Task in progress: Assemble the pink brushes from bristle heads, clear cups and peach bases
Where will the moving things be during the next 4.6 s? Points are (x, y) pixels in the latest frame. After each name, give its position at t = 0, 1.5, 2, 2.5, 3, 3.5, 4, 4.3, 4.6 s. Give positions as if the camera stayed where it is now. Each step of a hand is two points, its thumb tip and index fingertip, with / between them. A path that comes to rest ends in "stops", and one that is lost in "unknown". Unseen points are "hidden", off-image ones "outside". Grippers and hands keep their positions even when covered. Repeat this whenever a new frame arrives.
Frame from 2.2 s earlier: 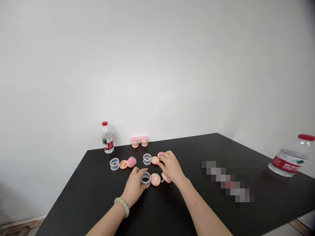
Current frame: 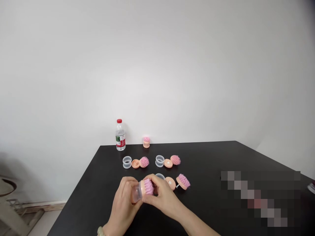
pink bristle head: (148, 187) (153, 192) (136, 190) (127, 182) stops
clear plastic cup: (138, 191) (134, 196) (119, 176) (123, 175) (137, 188) (133, 187) (113, 173) (114, 183) (116, 184)
peach round base: (133, 193) (127, 195) (118, 180) (128, 180) (144, 187) (140, 188) (148, 181) (138, 190) (136, 188)
left hand: (142, 193)/(139, 187) (138, 210)/(132, 194) (125, 179)/(120, 171) (128, 176)/(126, 170) (144, 197)/(140, 182) (138, 192)/(137, 184) (117, 173)/(115, 164) (109, 190)/(114, 178) (112, 191)/(117, 177)
right hand: (142, 200)/(142, 186) (150, 194)/(145, 189) (135, 203)/(132, 185) (135, 198)/(137, 175) (140, 193)/(138, 180) (137, 208)/(137, 178) (146, 188)/(143, 170) (137, 200)/(137, 184) (134, 197)/(136, 187)

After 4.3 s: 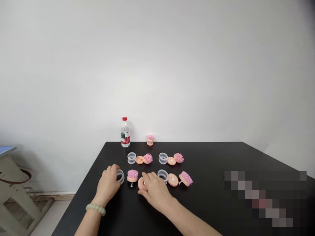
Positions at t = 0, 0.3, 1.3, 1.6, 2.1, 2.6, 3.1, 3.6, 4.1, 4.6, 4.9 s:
pink bristle head: (150, 138) (150, 138) (150, 138) (149, 137) (149, 137) (153, 178) (158, 188) (158, 190) (158, 188) (160, 197) (178, 175)
clear plastic cup: (150, 142) (150, 142) (150, 142) (149, 141) (148, 140) (145, 183) (149, 192) (149, 192) (149, 192) (149, 201) (137, 200)
peach round base: (150, 144) (150, 144) (150, 144) (148, 144) (147, 143) (140, 188) (144, 194) (143, 195) (143, 194) (140, 207) (133, 212)
left hand: (115, 182)/(120, 171) (118, 183)/(123, 171) (127, 168)/(121, 159) (121, 168)/(114, 159) (118, 169)/(115, 161) (148, 188)/(144, 179) (149, 195)/(148, 188) (149, 195)/(149, 188) (151, 197)/(148, 190) (150, 203)/(143, 201) (128, 208)/(144, 197)
right hand: (141, 193)/(141, 178) (138, 190)/(140, 181) (151, 154)/(151, 147) (148, 142)/(150, 138) (147, 138)/(148, 134) (148, 188)/(148, 170) (150, 206)/(151, 186) (151, 203)/(150, 185) (151, 205)/(150, 182) (157, 215)/(156, 190) (178, 187)/(173, 168)

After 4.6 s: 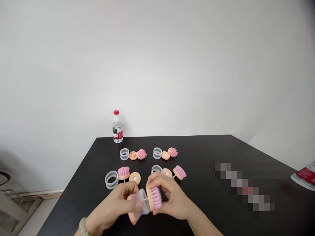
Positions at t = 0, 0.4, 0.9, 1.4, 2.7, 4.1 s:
pink bristle head: (155, 199) (176, 175) (211, 174) (214, 172) (234, 175) (234, 175)
clear plastic cup: (142, 203) (128, 204) (136, 219) hidden (161, 207) (165, 209)
peach round base: (133, 209) (124, 220) (135, 224) hidden (174, 215) (196, 169)
left hand: (144, 205)/(136, 202) (117, 217)/(137, 198) outside/(140, 217) unknown
right hand: (151, 216)/(150, 190) (173, 186)/(168, 165) (204, 173)/(205, 164) (209, 174)/(209, 162) (165, 226)/(163, 202) (191, 171)/(190, 167)

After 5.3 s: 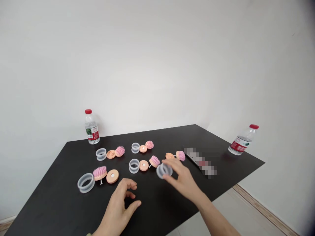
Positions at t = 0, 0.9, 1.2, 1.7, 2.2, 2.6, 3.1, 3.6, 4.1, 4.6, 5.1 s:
clear plastic cup: (164, 170) (166, 157) stops
clear plastic cup: (135, 147) (135, 147) (135, 147) (135, 147) (135, 147) (135, 147) (135, 147) (135, 147) (134, 148) (124, 168) (119, 180)
left hand: (136, 199)/(137, 189) (134, 198)/(136, 187) (134, 198)/(136, 190) (136, 197)/(137, 200) (138, 199)/(139, 204) (137, 199)/(138, 203) (137, 199)/(138, 203) (136, 200)/(137, 203) (135, 197)/(137, 201) (124, 185)/(119, 172) (121, 182)/(118, 173)
right hand: (164, 175)/(161, 163) (166, 160)/(163, 151) (167, 160)/(165, 152) (153, 157)/(149, 157) (174, 145)/(170, 141) (183, 154)/(176, 148) (180, 159)/(176, 146) (171, 153)/(168, 142) (133, 150)/(132, 145) (120, 174)/(122, 163) (141, 146)/(138, 140)

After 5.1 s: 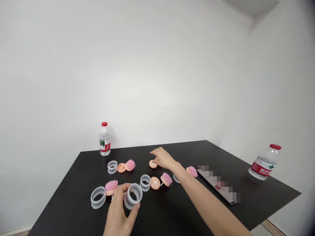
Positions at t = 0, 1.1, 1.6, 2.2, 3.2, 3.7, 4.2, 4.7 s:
clear plastic cup: (133, 196) (136, 195) (135, 197) (136, 203) (133, 198) (134, 198) (134, 201) (132, 199)
pink bristle head: hidden (146, 183) (144, 192) (145, 200) (142, 193) (142, 194) (143, 196) (140, 196)
left hand: (136, 199)/(132, 188) (141, 200)/(139, 185) (141, 201)/(137, 187) (140, 197)/(141, 200) (143, 202)/(137, 188) (143, 205)/(135, 190) (144, 207)/(136, 195) (135, 203)/(136, 188)
right hand: (152, 161)/(150, 154) (144, 192)/(142, 181) (139, 205)/(138, 186) (143, 211)/(139, 199) (141, 215)/(136, 181) (142, 206)/(138, 178) (140, 209)/(137, 183) (143, 191)/(141, 175)

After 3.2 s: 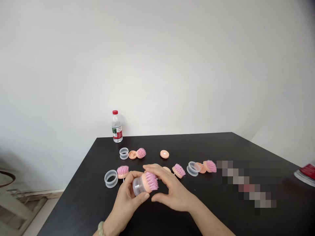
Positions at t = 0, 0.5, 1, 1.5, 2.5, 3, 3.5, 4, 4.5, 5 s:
clear plastic cup: (139, 186) (140, 186) (141, 189) (139, 186) (146, 178) (141, 177) (142, 180) (141, 183) (140, 187) (140, 190)
pink bristle head: (150, 182) (151, 182) (151, 184) (149, 183) (135, 179) (129, 180) (131, 183) (131, 184) (131, 187) (131, 190)
peach round base: (164, 154) (164, 154) (164, 154) (164, 154) (157, 153) (150, 178) (150, 179) (148, 182) (148, 186) (148, 190)
left hand: (150, 191)/(145, 176) (151, 193)/(144, 177) (152, 195)/(144, 182) (144, 190)/(144, 176) (145, 185)/(137, 171) (142, 187)/(134, 171) (143, 192)/(136, 174) (141, 192)/(137, 175) (137, 187)/(139, 187) (135, 186)/(141, 186)
right hand: (148, 203)/(145, 170) (150, 193)/(147, 167) (148, 195)/(145, 171) (152, 179)/(150, 163) (155, 162)/(155, 152) (146, 196)/(145, 169) (146, 198)/(146, 169) (144, 203)/(146, 173) (142, 205)/(145, 176) (142, 209)/(143, 179)

